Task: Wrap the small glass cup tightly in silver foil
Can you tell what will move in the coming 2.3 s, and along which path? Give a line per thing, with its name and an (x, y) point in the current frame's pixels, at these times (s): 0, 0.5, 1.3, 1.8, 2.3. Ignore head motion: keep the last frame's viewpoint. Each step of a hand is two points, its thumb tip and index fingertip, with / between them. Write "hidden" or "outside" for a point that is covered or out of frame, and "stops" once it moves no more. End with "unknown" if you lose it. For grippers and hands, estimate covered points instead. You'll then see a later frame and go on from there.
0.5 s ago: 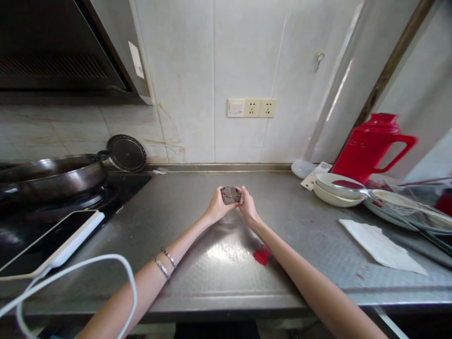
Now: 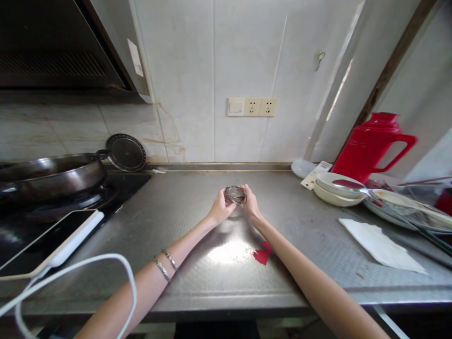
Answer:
small glass cup wrapped in silver foil: (234, 196) (235, 198) (234, 196) (233, 199) (222, 192)
left hand: (239, 205)/(230, 191) (242, 210)/(232, 192) (241, 209)/(232, 192) (240, 209)/(233, 194) (231, 198)/(217, 188)

